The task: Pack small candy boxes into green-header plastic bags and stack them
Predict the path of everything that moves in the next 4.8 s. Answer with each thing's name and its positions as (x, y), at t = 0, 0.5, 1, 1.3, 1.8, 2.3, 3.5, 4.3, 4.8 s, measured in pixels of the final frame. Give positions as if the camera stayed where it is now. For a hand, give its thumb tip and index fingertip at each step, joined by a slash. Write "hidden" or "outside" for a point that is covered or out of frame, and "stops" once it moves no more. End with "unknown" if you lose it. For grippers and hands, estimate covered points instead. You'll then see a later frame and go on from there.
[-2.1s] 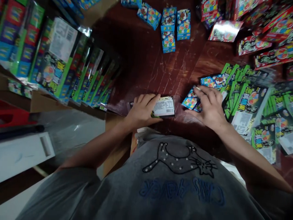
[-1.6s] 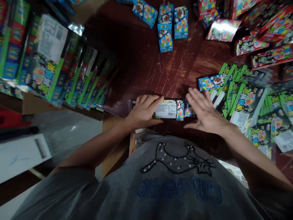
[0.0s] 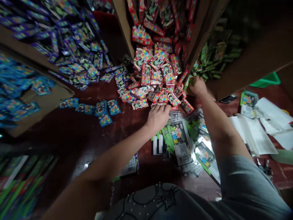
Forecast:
green-header plastic bag: (120, 168) (120, 168) (120, 168) (120, 168) (120, 168) (120, 168) (113, 175) (119, 171) outside
red candy box: hidden (147, 164) (145, 164) (144, 164) (152, 171) (151, 155) (137, 166) hidden hidden
green candy box: (191, 82) (165, 154) (155, 164) (158, 161) (157, 173) (163, 161) (144, 164) (138, 163) hidden
left hand: (165, 112)/(169, 109) (148, 162)/(155, 155) (145, 173)/(148, 152) (143, 176)/(148, 160) (152, 184)/(152, 154) (150, 182)/(152, 155) (124, 183)/(126, 159) (127, 179)/(126, 155) (18, 189)/outside
right hand: (190, 85)/(194, 78) (165, 151)/(166, 138) (152, 177)/(148, 153) (155, 171)/(155, 151) (158, 188)/(148, 159) (162, 169)/(157, 151) (146, 180)/(139, 157) (137, 187)/(139, 162) unknown

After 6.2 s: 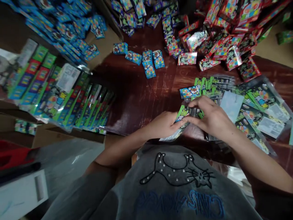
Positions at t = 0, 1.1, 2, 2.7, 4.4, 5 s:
green-header plastic bag: (179, 122) (168, 117) stops
blue candy box: (190, 92) (190, 92) (190, 92) (190, 92) (156, 89) (155, 89)
red candy box: hidden hidden (165, 89) (168, 89) (180, 89) (180, 89)
purple candy box: hidden hidden hidden (159, 89) (169, 90) (171, 84)
green candy box: hidden hidden hidden hidden (218, 78) (190, 84)
left hand: (185, 122)/(181, 126) (161, 66)/(158, 47) (166, 95)/(163, 72) (161, 100)/(158, 78) (154, 90)/(152, 81) (172, 95)/(175, 80)
right hand: (184, 118)/(188, 109) (169, 101)/(174, 95) (152, 40)/(157, 47) (169, 86)/(172, 71) (211, 98)/(215, 76) (190, 97)/(190, 81)

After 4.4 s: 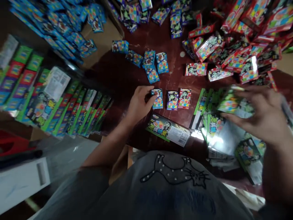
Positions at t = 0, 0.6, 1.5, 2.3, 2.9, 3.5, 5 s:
green-header plastic bag: (168, 130) (168, 130) (168, 130) (137, 132) (142, 130) (144, 128) (153, 121)
blue candy box: (157, 98) (157, 98) (156, 98) (156, 107) (161, 128) hidden hidden
red candy box: (185, 98) (185, 98) (185, 98) (185, 98) (185, 98) (185, 98) (171, 116)
purple candy box: (173, 100) (175, 95) (163, 96) (162, 110) (164, 130) (164, 123) hidden
green candy box: (230, 100) (197, 98) hidden (193, 101) stops
left hand: (156, 99)/(154, 89) (175, 106)/(180, 91) (160, 106)/(157, 109) (143, 142)/(134, 122) (146, 140)/(141, 120) (149, 139)/(144, 118) (156, 132)/(153, 111)
right hand: (218, 118)/(226, 94) (194, 111)/(196, 92) (162, 110)/(162, 86) (154, 117)/(150, 99) (163, 138)/(151, 118) (167, 132)/(160, 116) (189, 116)/(188, 94)

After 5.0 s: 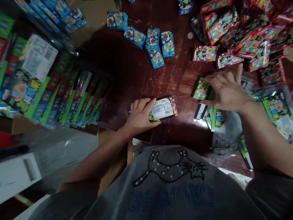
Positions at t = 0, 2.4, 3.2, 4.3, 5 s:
green-header plastic bag: (155, 110) (13, 69) stops
green-header plastic bag: hidden (244, 118) (168, 121) (164, 115) (168, 126)
pale paper slip: (228, 127) (251, 95) hidden hidden hidden
left hand: (158, 122)/(156, 99) (243, 101)/(239, 64) (178, 114)/(177, 116) (180, 102)/(170, 106) (176, 116)/(169, 121)
right hand: (195, 104)/(194, 81) (292, 104)/outside (175, 104)/(176, 89) (174, 101)/(166, 87) (171, 110)/(176, 103)

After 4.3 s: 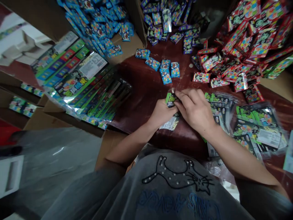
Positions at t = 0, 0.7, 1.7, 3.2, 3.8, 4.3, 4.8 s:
green-header plastic bag: (171, 113) (173, 122) (167, 134) (174, 115) stops
blue candy box: (175, 70) (175, 70) (175, 70) (176, 72) (186, 110) stops
purple candy box: hidden hidden hidden (189, 42) (195, 82) (198, 101) (198, 101)
red candy box: (201, 78) (201, 78) (201, 78) (201, 78) hidden hidden (195, 83)
left hand: (183, 106)/(175, 109) (179, 116)/(173, 120) (182, 132)/(175, 132) (174, 78)/(182, 57) (186, 120)/(185, 107) (204, 79)/(204, 73) (191, 89)/(199, 68)
right hand: (179, 103)/(173, 94) (176, 110)/(180, 105) (185, 136)/(184, 132) (183, 66)/(191, 62) (197, 79)/(198, 72) (281, 70)/outside (280, 77)/(285, 67)

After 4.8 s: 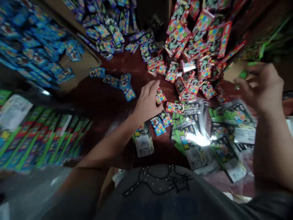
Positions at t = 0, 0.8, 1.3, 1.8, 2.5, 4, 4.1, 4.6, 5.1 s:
green-header plastic bag: (143, 138) (143, 138) (129, 141) (121, 160) (118, 153) (120, 148) (120, 148) (122, 148) (124, 148)
blue candy box: (158, 126) (151, 134) (147, 138) (142, 130) (140, 143) hidden hidden hidden hidden
purple candy box: (166, 118) (157, 130) (152, 138) (150, 136) (139, 139) (144, 140) (144, 135) (141, 140) hidden
red candy box: (160, 96) (163, 135) hidden hidden hidden (152, 140) (151, 136) (146, 141) (145, 141)
green candy box: (245, 75) (178, 130) hidden hidden hidden (162, 131) stops
left hand: (158, 102)/(158, 80) (161, 147)/(163, 120) (125, 159)/(145, 155) (136, 165)/(130, 143) (133, 159)/(126, 139) (137, 154)/(131, 133) (137, 155)/(130, 132) (139, 154)/(134, 132) (141, 153)/(135, 132)
right hand: (237, 79)/(241, 65) (177, 138)/(174, 114) (154, 147)/(139, 131) (151, 140)/(133, 130) (145, 154)/(126, 129) (150, 146)/(140, 131) (149, 143)/(142, 126) (149, 153)/(139, 127) (151, 147)/(142, 133)

